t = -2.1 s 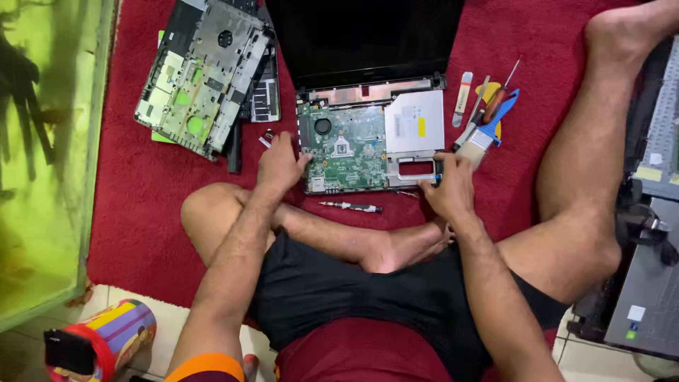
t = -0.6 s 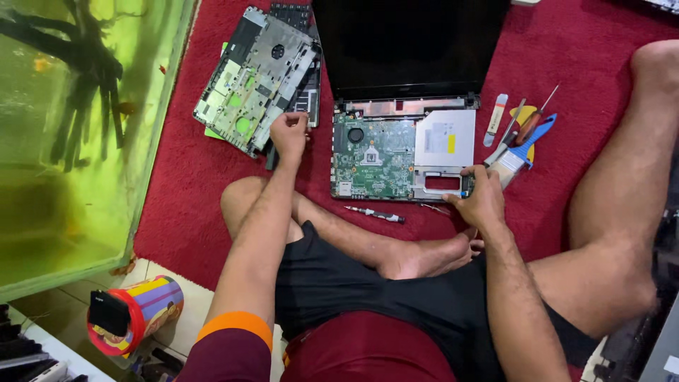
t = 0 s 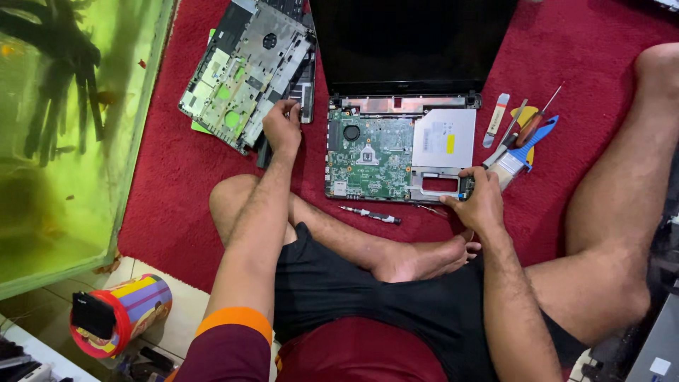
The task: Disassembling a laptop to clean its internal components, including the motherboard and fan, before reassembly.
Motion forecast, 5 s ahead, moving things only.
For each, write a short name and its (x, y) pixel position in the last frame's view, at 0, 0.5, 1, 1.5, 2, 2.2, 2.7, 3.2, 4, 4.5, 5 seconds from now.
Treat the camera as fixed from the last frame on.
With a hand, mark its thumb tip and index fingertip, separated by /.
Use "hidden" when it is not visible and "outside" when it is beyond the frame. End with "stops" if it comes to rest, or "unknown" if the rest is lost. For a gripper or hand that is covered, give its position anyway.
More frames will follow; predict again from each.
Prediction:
silver optical drive: (443, 139) (443, 139) (443, 139) (443, 139) (443, 139) (443, 139) (443, 139) (443, 139) (441, 143) (499, 125) (289, 102)
left hand: (298, 105)/(296, 104) (314, 114)/(315, 109) (399, 154)/(401, 149) (396, 156)/(398, 152) (389, 147)/(392, 144) (390, 148)/(392, 146) (385, 147)/(387, 144) (299, 108)/(297, 109) (340, 168)/(322, 139) (341, 172)/(321, 138) (348, 170)/(330, 150)
right hand: (444, 199)/(461, 177) (444, 200)/(460, 177) (418, 185)/(424, 170) (400, 157)/(402, 154) (399, 155)/(402, 158) (390, 150)/(393, 154) (392, 151)/(393, 151) (445, 158)/(464, 142) (440, 157)/(466, 147) (516, 140)/(531, 133) (310, 116)/(318, 101)

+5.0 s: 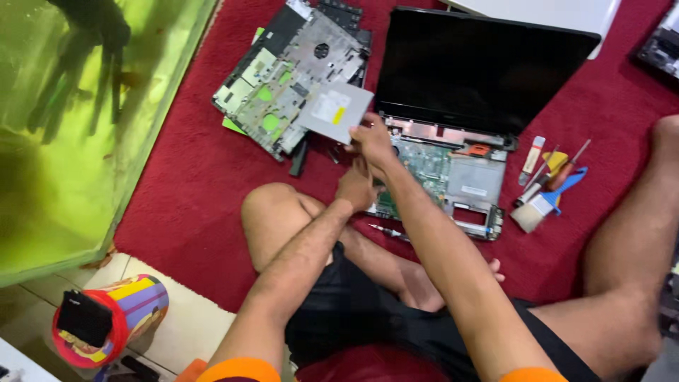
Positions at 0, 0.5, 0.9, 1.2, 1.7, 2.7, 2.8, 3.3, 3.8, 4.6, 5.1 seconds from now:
silver optical drive: (335, 111) (296, 85) stops
blue-handled paintbrush: (552, 192) (557, 189) (561, 185) (552, 188) (575, 190) (388, 160) (392, 144) (425, 210) (518, 182) (403, 131) (452, 162)
left hand: (378, 187)/(360, 164) (367, 179)/(364, 169) (385, 181)/(369, 142) (386, 180)/(368, 144) (390, 181)/(370, 145) (366, 173)/(367, 150) (371, 172)/(369, 150) (381, 173)/(370, 147) (376, 174)/(368, 146) (377, 174)/(366, 139) (379, 175)/(370, 137)
right hand: (352, 128)/(360, 115) (312, 125)/(328, 101) (510, 198)/(525, 184) (518, 186)/(547, 179) (564, 188)/(632, 180) (370, 165)/(368, 158) (387, 147)/(382, 141) (428, 208)/(423, 197) (502, 185)/(501, 178) (398, 133)/(394, 122) (449, 158)/(448, 152)

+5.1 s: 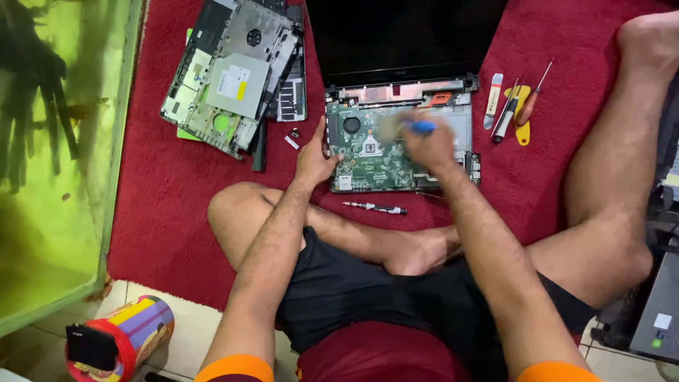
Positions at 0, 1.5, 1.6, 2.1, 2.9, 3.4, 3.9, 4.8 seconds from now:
blue-handled paintbrush: (410, 126) (546, 127) stops
silver and black precision screwdriver: (376, 208) (376, 208) (376, 208) (376, 208) (376, 208) (376, 208) (375, 210) (350, 150)
left hand: (342, 156)/(324, 120) (412, 178)/(407, 178) (408, 180)/(406, 178) (405, 182)/(408, 173) (411, 178)/(408, 173) (320, 165)/(319, 156) (331, 175)/(328, 163) (339, 173)/(333, 160)
right hand: (402, 124)/(400, 117) (424, 186)/(423, 178) (424, 186)/(423, 178) (421, 178)/(421, 176) (420, 188)/(420, 183) (423, 176)/(421, 171) (381, 223)/(381, 212) (341, 150)/(344, 149)

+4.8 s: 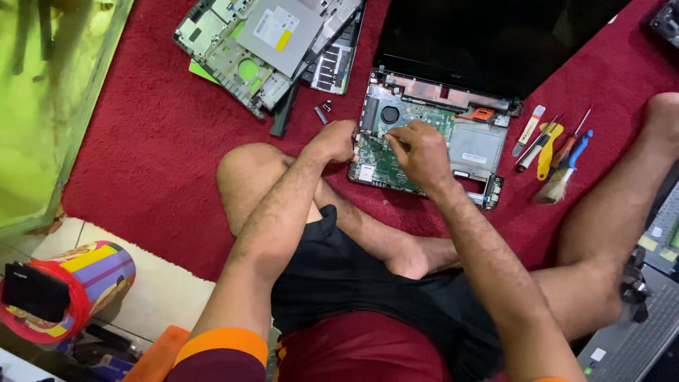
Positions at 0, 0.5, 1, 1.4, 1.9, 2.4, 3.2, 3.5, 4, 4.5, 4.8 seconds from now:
silver and black precision screwdriver: (384, 138) (383, 137) (362, 135) (360, 134) (367, 118) (369, 119) (369, 120) (376, 118) (449, 154) (444, 161) (445, 162)
left hand: (356, 156)/(352, 141) (356, 156)/(353, 142) (354, 154)/(354, 139) (356, 148)/(357, 134) (357, 129)/(360, 124) (360, 135)/(360, 127) (361, 132)/(364, 126) (359, 129)/(364, 126) (361, 136)/(357, 127) (339, 90)/(334, 87) (344, 91)/(341, 89)
right hand: (388, 138)/(390, 138) (385, 136)/(386, 136) (375, 121)/(377, 128) (370, 116)/(373, 124) (375, 119)/(368, 113) (382, 122)/(368, 112) (372, 123)/(371, 114) (378, 123)/(379, 120) (454, 155)/(457, 151) (451, 161)/(457, 158) (452, 161)/(456, 156)

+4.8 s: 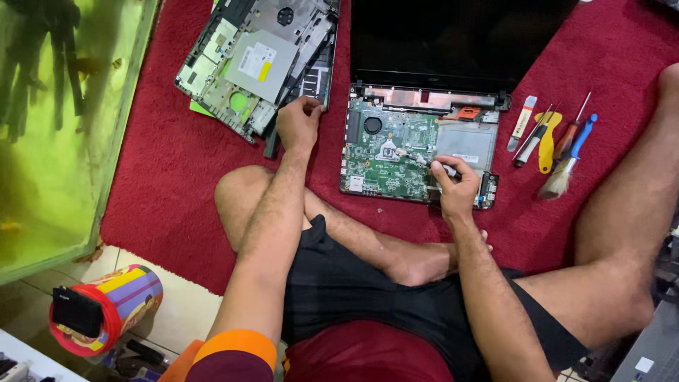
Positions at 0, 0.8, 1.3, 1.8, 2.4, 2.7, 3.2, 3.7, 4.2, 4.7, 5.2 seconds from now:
silver and black precision screwdriver: (434, 164) (436, 161) (430, 125) (382, 116) (374, 120) (370, 124) (372, 121) (381, 105) (438, 210) stops
left hand: (321, 109)/(318, 107) (334, 89)/(338, 91) (368, 109)/(369, 103) (362, 107)/(360, 105) (365, 114)/(360, 106) (366, 124)/(363, 108) (364, 126)/(365, 109) (365, 121)/(366, 105) (365, 110)/(363, 101) (401, 228)/(403, 213) (359, 188)/(360, 173)
right hand: (432, 163)/(437, 158) (434, 162)/(447, 152) (415, 126)/(415, 118) (395, 107)/(390, 106) (378, 107)/(380, 104) (380, 108)/(379, 108) (382, 106)/(380, 104) (395, 107)/(389, 102) (466, 144)/(476, 121) (430, 152)/(438, 138) (428, 147)/(438, 133)

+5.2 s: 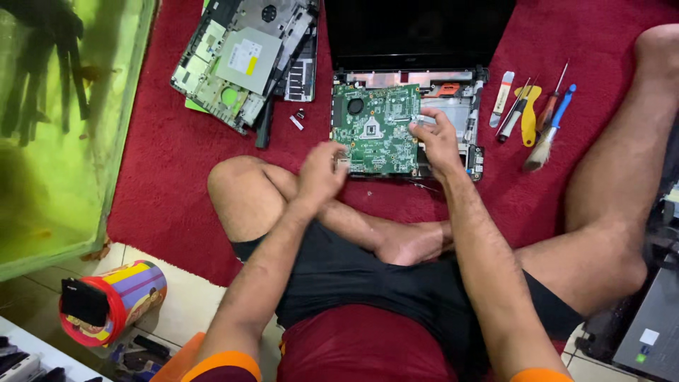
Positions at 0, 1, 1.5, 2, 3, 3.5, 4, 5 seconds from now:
green motherboard: (375, 128) (381, 138) (382, 139) (384, 149) (415, 136) (429, 144) (415, 145) (424, 152)
opened black laptop: (408, 69) (408, 69) (408, 69) (408, 69) (408, 69) (421, 46) (425, 14) (429, 31)
left hand: (345, 169)/(346, 153) (360, 93)/(356, 97) (361, 93)/(359, 93) (338, 87)/(341, 88) (358, 166)/(355, 143) (383, 147)/(379, 137) (385, 123)/(397, 99) (362, 124)/(372, 102)
right hand: (410, 125)/(420, 112) (421, 128)/(423, 119) (412, 130)/(423, 107) (413, 137)/(424, 113) (454, 128)/(459, 106) (476, 132)/(479, 102) (459, 132)/(464, 106) (477, 158)/(493, 131)

